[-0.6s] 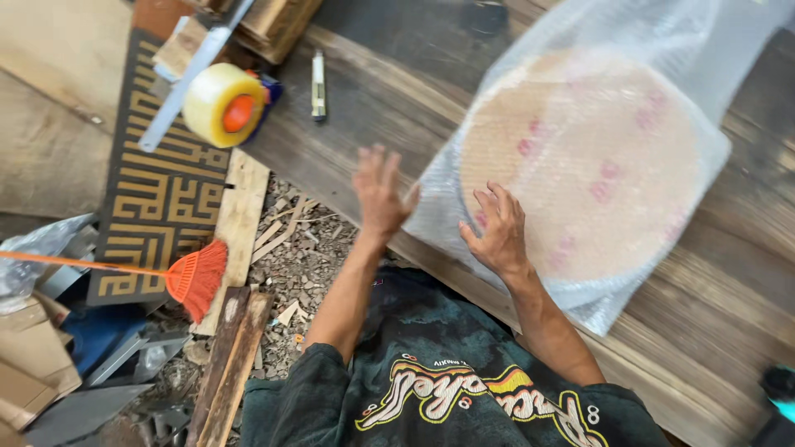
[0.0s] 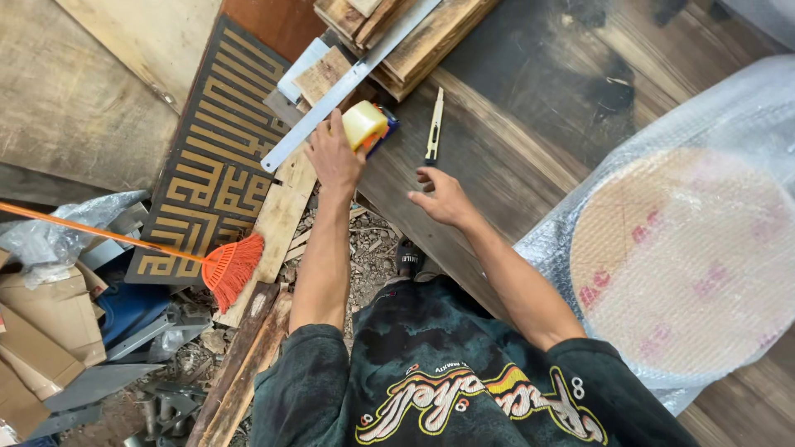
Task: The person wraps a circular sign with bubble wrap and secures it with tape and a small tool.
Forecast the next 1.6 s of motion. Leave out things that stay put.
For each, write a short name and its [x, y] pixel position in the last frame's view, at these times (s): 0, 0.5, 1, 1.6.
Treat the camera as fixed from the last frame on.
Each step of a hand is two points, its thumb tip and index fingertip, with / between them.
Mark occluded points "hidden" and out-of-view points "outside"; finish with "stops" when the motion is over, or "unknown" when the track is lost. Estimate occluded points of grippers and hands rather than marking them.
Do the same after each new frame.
clear tape roll in orange and blue dispenser: [366, 127] [368, 140] [350, 157] [395, 194]
left hand: [359, 146]/[334, 112] [370, 164]/[346, 144] [360, 181]/[329, 162] [401, 227]/[357, 206]
right hand: [409, 196]/[416, 171] [390, 139]/[396, 119] [398, 160]/[396, 163] [410, 215]/[422, 157]

